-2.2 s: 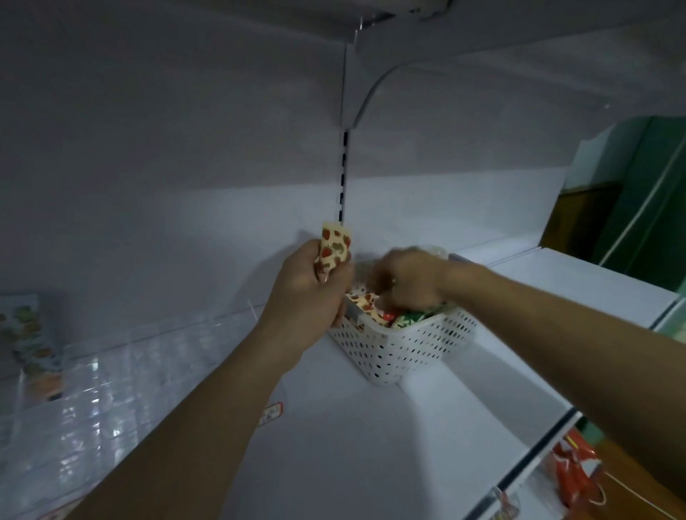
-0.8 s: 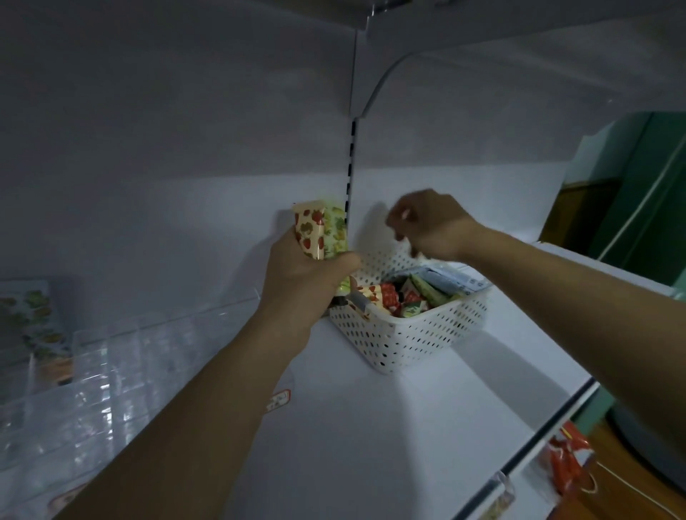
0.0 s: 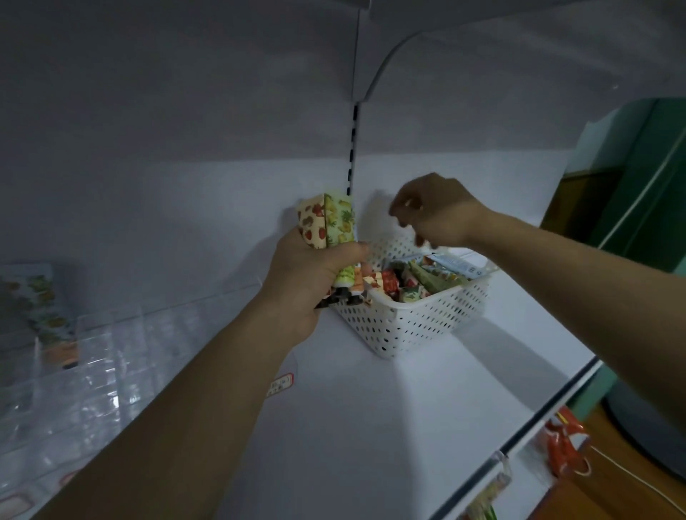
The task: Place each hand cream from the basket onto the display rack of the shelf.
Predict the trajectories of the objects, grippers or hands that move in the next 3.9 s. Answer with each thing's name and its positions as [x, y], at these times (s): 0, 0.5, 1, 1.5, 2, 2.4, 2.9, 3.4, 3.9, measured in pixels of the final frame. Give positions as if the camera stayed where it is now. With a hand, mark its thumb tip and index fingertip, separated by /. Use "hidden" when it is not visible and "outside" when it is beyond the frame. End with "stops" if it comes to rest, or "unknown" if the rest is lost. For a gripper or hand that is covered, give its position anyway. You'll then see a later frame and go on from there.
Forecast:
strawberry-print cream tube: [313, 234] [317, 229] [315, 235] [296, 220] [59, 325] outside outside outside outside
yellow-green lemon-print cream tube: [341, 238] [343, 232] [339, 269] [320, 255] [100, 379] outside outside outside outside
blue orange-print cream tube: [456, 265] [410, 225] [352, 242] [338, 223] [98, 356] hidden hidden outside hidden
green fruit-print cream tube: [431, 279] [431, 279] [433, 281] [393, 205] [186, 215] outside outside outside outside
left hand: [367, 254]/[359, 244] [374, 245]/[362, 231] [371, 261]/[359, 237] [365, 251]/[353, 222] [174, 379]/[181, 297] outside outside outside outside
right hand: [397, 210]/[395, 217] [398, 205]/[405, 217] [400, 261]/[419, 259] [403, 185]/[401, 195] [192, 204]/[197, 202] outside outside outside outside

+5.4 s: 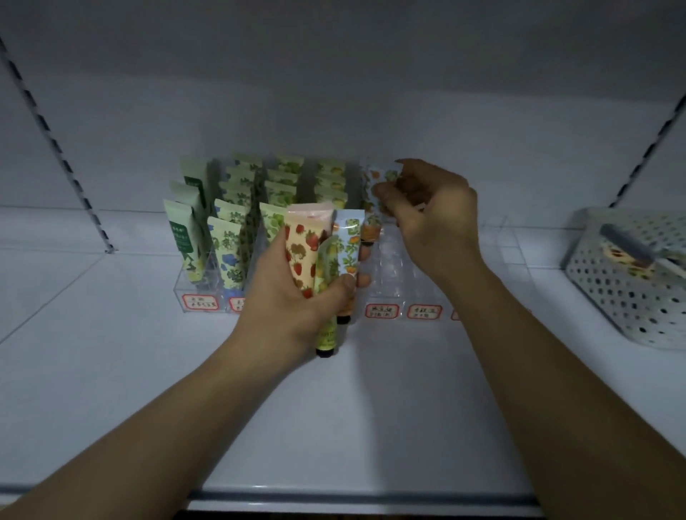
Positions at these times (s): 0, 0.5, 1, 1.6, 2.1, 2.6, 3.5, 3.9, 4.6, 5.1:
strawberry-print cream tube: [304, 264] [289, 262] [275, 250] [274, 251] [280, 251] [278, 250] [242, 295] [233, 299] [264, 290] [418, 230]
pink and red cream tube: [315, 210] [305, 223] [292, 211] [288, 207] [296, 208] [293, 209] [268, 282] [275, 285] [332, 227] [465, 165]
yellow-green lemon-print cream tube: [326, 298] [319, 295] [304, 285] [305, 282] [314, 286] [314, 282] [323, 246] [338, 240] stops
blue orange-print cream tube: [377, 199] [371, 218] hidden hidden [375, 185] stops
blue orange-print cream tube: [347, 261] [337, 259] [353, 224] [375, 218] [372, 230] hidden hidden hidden hidden [384, 213]
left hand: [351, 278]/[339, 232] [343, 276]/[338, 242] [334, 264]/[328, 238] [327, 248]/[321, 237] [327, 246]/[324, 235] [335, 258]/[330, 236] [272, 303]/[271, 268] [280, 293]/[276, 271] [311, 283]/[301, 282] [453, 229]/[450, 223]
right hand: [378, 187]/[380, 177] [374, 196]/[390, 195] [361, 179]/[360, 188] [372, 195]/[377, 187] [358, 217]/[390, 229] [325, 224]/[329, 225] [316, 241]/[335, 249] [319, 214]/[346, 226] [345, 201]/[340, 218] [465, 138]/[462, 178]

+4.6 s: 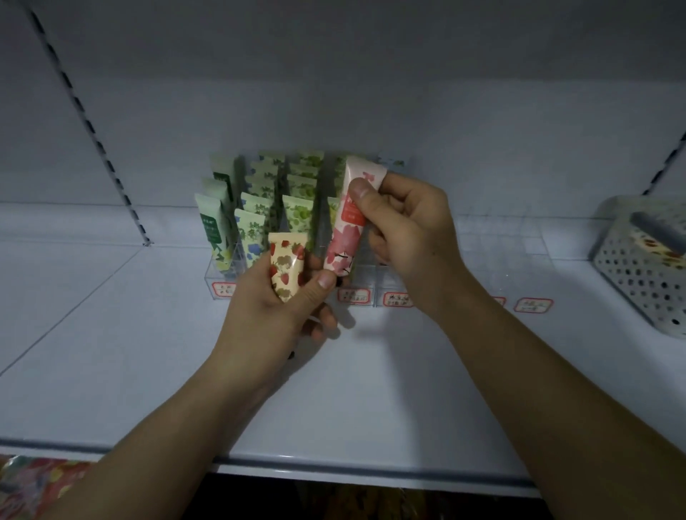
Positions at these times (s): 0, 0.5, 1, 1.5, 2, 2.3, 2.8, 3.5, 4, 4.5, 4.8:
strawberry-print cream tube: [286, 277] [436, 219] [431, 238] [438, 237] [440, 238] [436, 234] [438, 238] [486, 193] [451, 166] [430, 192] [432, 192]
pink and red cream tube: [350, 218] [514, 143] [537, 155] [553, 172] [518, 164] [512, 165] [500, 186] stops
left hand: [330, 271]/[321, 270] [470, 218]/[466, 212] [464, 238]/[456, 234] [469, 241]/[462, 236] [472, 242]/[465, 239] [451, 251]/[463, 238] [439, 251]/[463, 236] [434, 237]/[433, 240] [445, 288]/[456, 273] [442, 288]/[455, 274] [444, 288]/[458, 247]
right hand: [362, 192]/[358, 208] [483, 127]/[480, 167] [521, 154]/[524, 153] [525, 171]/[537, 167] [494, 168]/[507, 161] [493, 167]/[507, 157] [470, 193]/[490, 192] [512, 160]/[495, 189] [465, 142]/[462, 157] [430, 173]/[447, 182] [508, 147]/[517, 154]

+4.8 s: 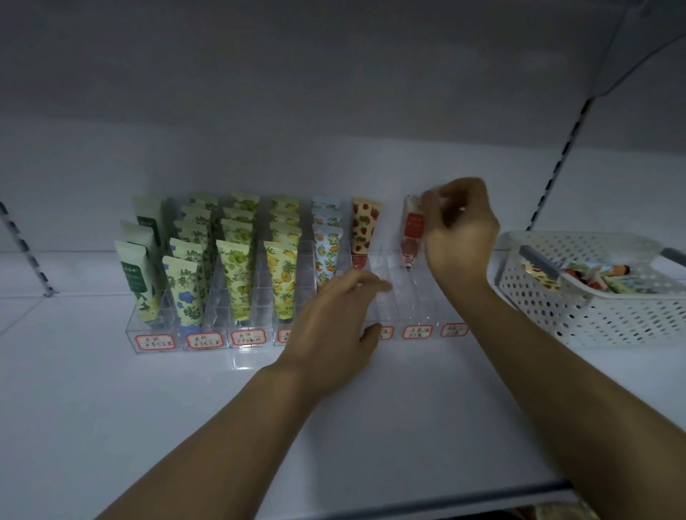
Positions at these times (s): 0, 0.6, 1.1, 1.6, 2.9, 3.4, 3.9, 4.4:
pink and red cream tube: [413, 229] [418, 233] [448, 205] [406, 225] stops
white perforated plastic basket: [595, 291] [595, 291] [595, 291] [595, 291] [648, 296] [639, 310] [571, 323] [571, 323]
green fruit-print cream tube: hidden hidden hidden hidden [682, 284] [682, 284] [627, 271] [579, 195]
left hand: [379, 321]/[389, 282] [383, 324]/[389, 288] [378, 325]/[386, 292] [376, 328]/[384, 295] [545, 271]/[547, 249] [579, 235]/[528, 276] [564, 266]/[544, 269] [533, 237]/[530, 233]
right hand: [423, 194]/[431, 199] [433, 198]/[430, 205] [437, 193]/[441, 196] [386, 225]/[400, 221] [653, 248]/[630, 247] [652, 266]/[640, 272] [580, 263]/[582, 265] [568, 285]/[544, 277]

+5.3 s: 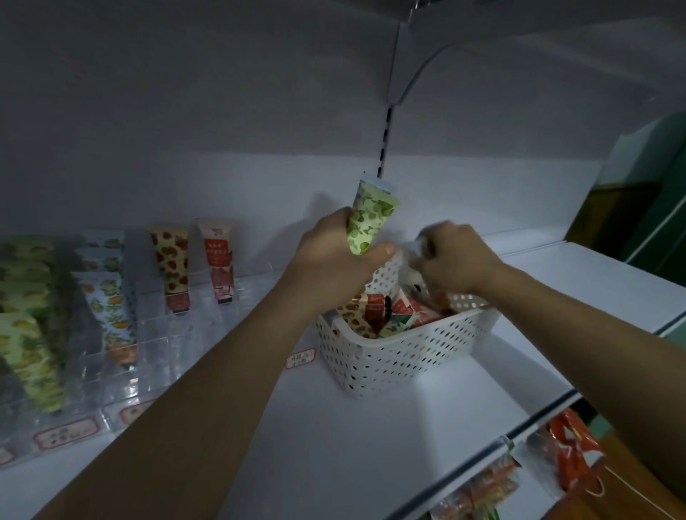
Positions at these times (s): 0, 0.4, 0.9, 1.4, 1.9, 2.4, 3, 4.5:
green fruit-print cream tube: [369, 220] [369, 225] [369, 222] [324, 192] outside outside outside outside
blue orange-print cream tube: [375, 181] [350, 191] [344, 195] [319, 146] [153, 168] [78, 313] [58, 323] outside
blue orange-print cream tube: [420, 263] [375, 240] [378, 235] [347, 194] [181, 229] [91, 375] [71, 392] [8, 385]
pink and red cream tube: [422, 312] hidden hidden hidden hidden [86, 311] [87, 395] [80, 344]
strawberry-print cream tube: hidden hidden hidden [376, 258] [214, 254] [138, 258] [138, 284] [27, 335]
left hand: [395, 239]/[374, 241] [379, 263]/[362, 227] [397, 258]/[371, 228] [362, 228]/[356, 226] [226, 251]/[210, 247] [134, 403]/[113, 395] [131, 425]/[124, 393] [92, 405]/[62, 386]
right hand: [412, 255]/[417, 259] [389, 294]/[404, 298] [393, 231]/[377, 223] [380, 261]/[380, 265] [229, 268]/[247, 251] [169, 261]/[178, 255] [181, 266]/[184, 247] [103, 316]/[100, 327]

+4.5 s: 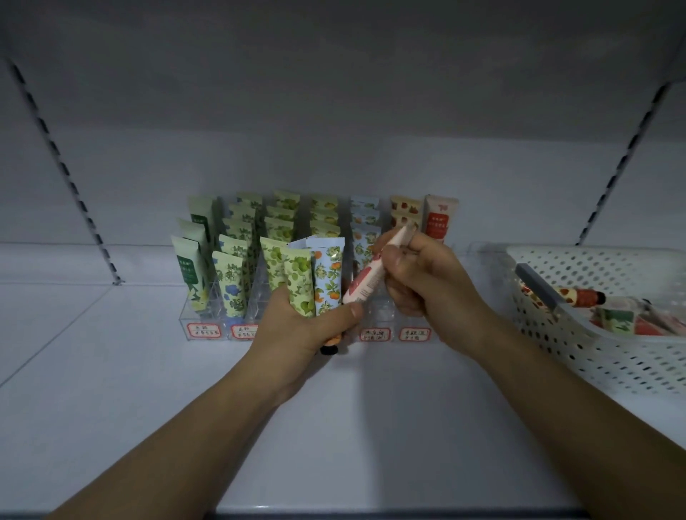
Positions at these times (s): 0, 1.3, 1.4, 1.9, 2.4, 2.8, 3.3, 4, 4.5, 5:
green fruit-print cream tube: [300, 287] [335, 301] [334, 300] [334, 300] [330, 298] [292, 284] [295, 291] [305, 289] [314, 287] [310, 309]
blue orange-print cream tube: [300, 243] hidden hidden hidden [339, 259] [315, 275] [331, 279] [384, 268] [368, 284] [365, 297]
blue orange-print cream tube: [328, 285] [365, 303] [365, 301] [366, 302] [362, 301] [391, 260] [367, 273] [365, 256] stops
pink and red cream tube: [377, 268] [455, 229] [451, 234] [445, 243] [452, 230] stops
left hand: [367, 313]/[353, 295] [382, 317]/[363, 326] [389, 310]/[361, 325] [380, 316]/[359, 327] [381, 318]/[369, 318] [333, 296]/[338, 301] [335, 305]/[338, 283] [332, 283]/[333, 299] [337, 295]/[344, 284] [307, 330]/[314, 314]
right hand: [381, 254]/[379, 261] [466, 211]/[478, 201] [461, 216]/[469, 203] [451, 226]/[459, 224] [359, 273]/[371, 273] [392, 248]/[396, 242] [354, 268]/[381, 272] [394, 241]/[395, 242] [357, 270]/[383, 276] [361, 268]/[384, 250]

